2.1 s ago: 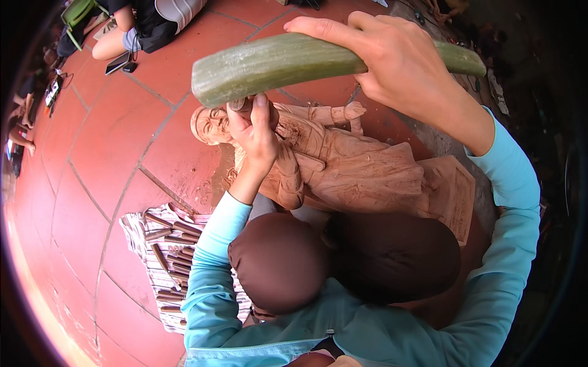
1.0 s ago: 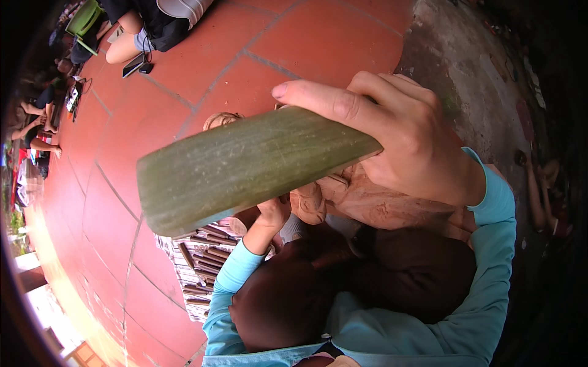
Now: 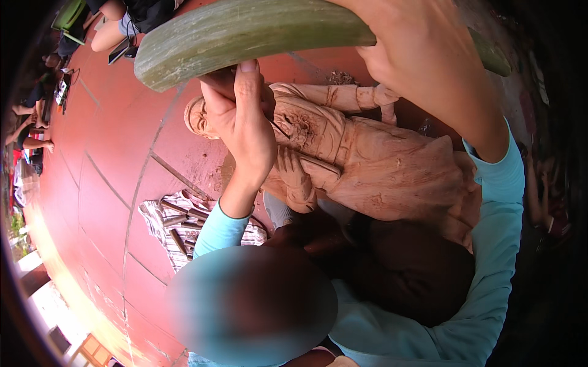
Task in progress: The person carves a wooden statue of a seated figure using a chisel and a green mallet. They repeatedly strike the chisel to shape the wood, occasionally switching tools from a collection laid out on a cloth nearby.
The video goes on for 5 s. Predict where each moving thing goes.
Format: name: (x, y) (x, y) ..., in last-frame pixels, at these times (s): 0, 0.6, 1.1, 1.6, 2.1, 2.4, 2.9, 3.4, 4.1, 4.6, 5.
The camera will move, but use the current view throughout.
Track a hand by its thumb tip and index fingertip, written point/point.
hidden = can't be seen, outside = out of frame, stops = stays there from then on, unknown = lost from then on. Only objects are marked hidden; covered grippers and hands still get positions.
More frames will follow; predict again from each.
green mallet: (322, 23) (397, 34) (398, 29) outside (395, 5) (392, 14) (391, 16) (384, 3) (385, 2) outside (358, 8)
wooden-handled chisel: (241, 90) (231, 91) (233, 87) (273, 56) (252, 77) (240, 78) (244, 80) (240, 77) (245, 86) (243, 94) (226, 97)
left hand: (243, 63)/(241, 69) (205, 56)/(231, 50) (214, 52)/(233, 52) (278, 25)/(284, 26) (252, 40)/(282, 48) (206, 42)/(233, 33) (216, 40)/(240, 32) (222, 36)/(230, 29) (248, 53)/(265, 50) (256, 91)/(275, 87) (212, 71)/(225, 67)
right hand: (321, 54)/outside (384, 58)/(375, 6) (375, 51)/outside outside (375, 27)/outside (372, 40)/outside (365, 44)/outside (345, 25)/outside (360, 20)/outside (340, 7)/outside (334, 24)/outside

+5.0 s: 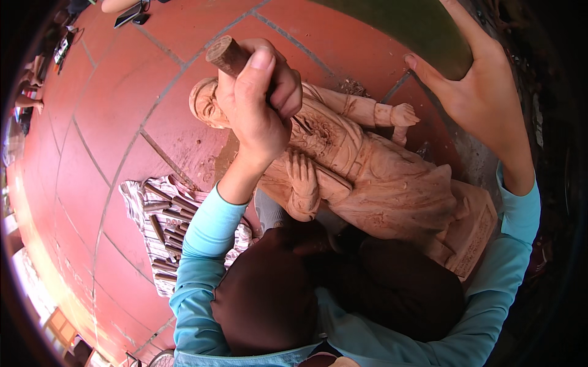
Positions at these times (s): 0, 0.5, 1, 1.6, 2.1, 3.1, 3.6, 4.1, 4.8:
green mallet: (436, 41) (482, 44) (469, 36) (464, 66) (416, 147) (426, 153) (424, 139) (427, 146) (423, 153)
wooden-handled chisel: (262, 87) (274, 85) (316, 55) (301, 37) (265, 163) (183, 262) hidden hidden hidden
wooden-handled chisel: hidden hidden hidden hidden hidden hidden hidden (206, 230) (250, 144)
left hand: (254, 53)/(267, 52) (281, 49)/(262, 26) (342, 42)/(324, 10) (319, 30)/(308, 16) (303, 176)/(294, 139) (187, 265)/(178, 259) (206, 233)/(201, 229) (226, 234)/(229, 239) (272, 146)/(257, 131)
right hand: (407, 46)/outside (444, 53)/outside (435, 19)/outside (439, 82)/(444, 40) (404, 174)/(407, 143) (410, 159)/(410, 141) (409, 147)/(408, 130) (411, 150)/(409, 133) (408, 158)/(407, 144)

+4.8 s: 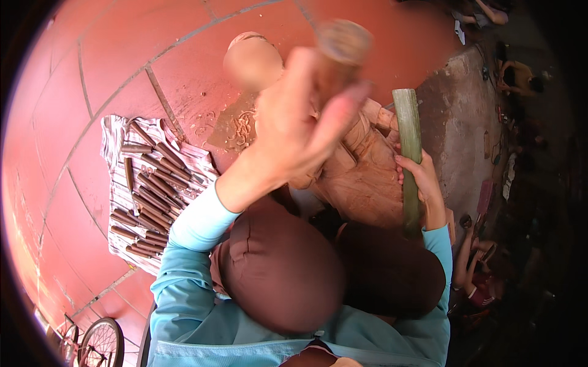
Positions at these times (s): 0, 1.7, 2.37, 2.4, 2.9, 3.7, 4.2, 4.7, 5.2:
green mallet: (411, 158) (482, 187) (495, 179) (495, 180) (485, 187) (499, 141) (491, 121) (496, 151) (488, 98)
wooden-handled chisel: (329, 83) (377, 130) (377, 121) (377, 121) (380, 136) (384, 96) (371, 88) (377, 120) (381, 91)
left hand: (346, 90)/(342, 75) (410, 150)/(401, 136) (416, 128)/(395, 124) (415, 127)/(395, 123) (401, 160)/(409, 141) (410, 102)/(398, 92) (403, 80)/(388, 79) (410, 135)/(403, 120) (413, 94)/(397, 84)
right hand: (398, 158)/(398, 148) (456, 154)/(477, 139) (453, 152)/(472, 136) (452, 153)/(470, 137) (447, 155)/(472, 139) (462, 133)/(480, 112) (458, 126)/(465, 114) (450, 135)/(474, 113) (463, 110)/(480, 87)

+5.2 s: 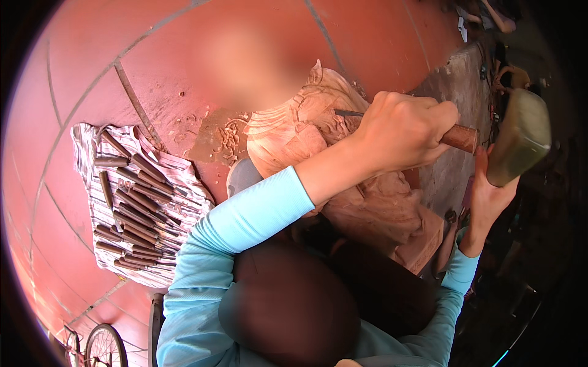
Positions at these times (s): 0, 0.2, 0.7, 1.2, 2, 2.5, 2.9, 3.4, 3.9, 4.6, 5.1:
green mallet: (513, 147) (493, 131) (517, 148) (517, 180) (518, 159) (517, 198) (506, 158) (514, 183) (500, 194) (477, 218) (500, 220)
wooden-handled chisel: (409, 126) (404, 107) (404, 134) (404, 141) (409, 121) (413, 148) (406, 127) (403, 154) (398, 159) (396, 160) (390, 120)
left hand: (443, 135)/(431, 125) (442, 117)/(434, 102) (439, 134)/(428, 128) (438, 152)/(430, 144) (448, 123)/(433, 117) (444, 159)/(438, 152) (441, 134)/(431, 122) (435, 159)/(436, 150) (443, 165)/(431, 162) (422, 178)/(417, 162) (431, 109)/(415, 113)
right hand: (484, 151)/(507, 133) (485, 145)/(505, 122) (474, 147)/(495, 128) (477, 158)/(505, 138) (469, 154)/(486, 140) (473, 168)/(504, 153) (486, 152)/(511, 135) (472, 165)/(495, 152) (460, 171)/(487, 154) (469, 172)/(500, 164) (468, 180)/(496, 169)

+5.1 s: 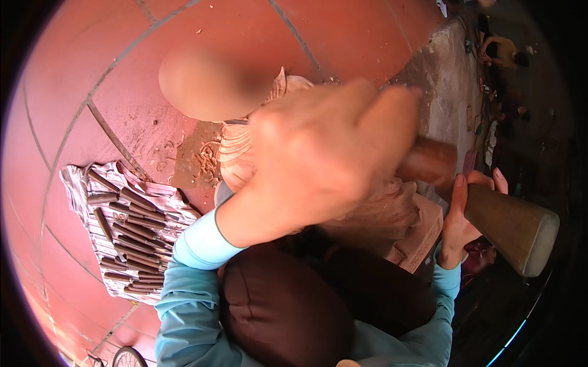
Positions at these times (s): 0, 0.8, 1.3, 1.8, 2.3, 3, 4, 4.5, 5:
green mallet: (496, 220) (480, 247) (454, 259) (451, 262) (457, 259) (483, 216) (496, 214) (478, 235) (511, 207)
wooden-handled chisel: (354, 142) (382, 205) (372, 210) (361, 218) (359, 214) (392, 174) (387, 194) (384, 192) (393, 161)
left hand: (405, 120)/(384, 131) (418, 234)/(413, 222) (400, 247)/(394, 234) (393, 242)/(383, 242) (396, 235)/(381, 238) (430, 193)/(426, 179) (426, 215)/(432, 199) (418, 207)/(413, 198) (428, 170)/(421, 157)
right hand: (460, 178)/(490, 165) (449, 201)/(483, 194) (451, 205)/(481, 233) (453, 212)/(473, 245) (457, 212)/(479, 249) (457, 175)/(479, 163) (451, 180)/(483, 165) (461, 180)/(480, 174) (473, 171)/(499, 157)

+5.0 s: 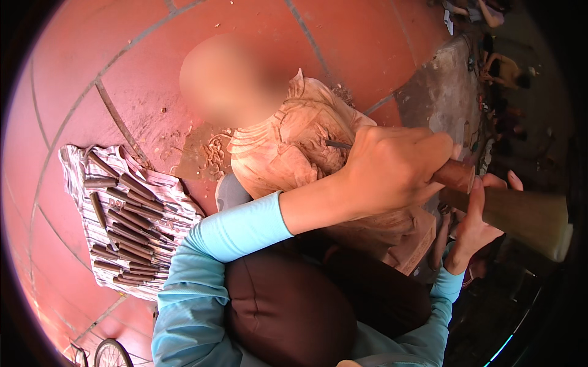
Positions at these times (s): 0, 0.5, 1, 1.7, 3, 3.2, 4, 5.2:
green mallet: (505, 213) (500, 189) (504, 235) (487, 201) (398, 186) (398, 184) (393, 183) (468, 81)
wooden-handled chisel: (404, 161) (381, 134) (398, 183) (357, 123) (274, 187) (270, 166) (294, 83) (318, 95)
left hand: (434, 172)/(430, 159) (432, 117)/(409, 121) (430, 199)/(429, 189) (402, 110)/(380, 107) (309, 209)/(320, 164) (315, 188)/(315, 148) (318, 112)/(305, 89) (321, 118)/(332, 98)
right hand: (472, 179)/(496, 167) (462, 183)/(486, 166) (479, 196)/(512, 185) (446, 186)/(465, 175) (385, 194)/(384, 174) (388, 186)/(386, 168) (383, 195)/(381, 178) (454, 91)/(487, 55)

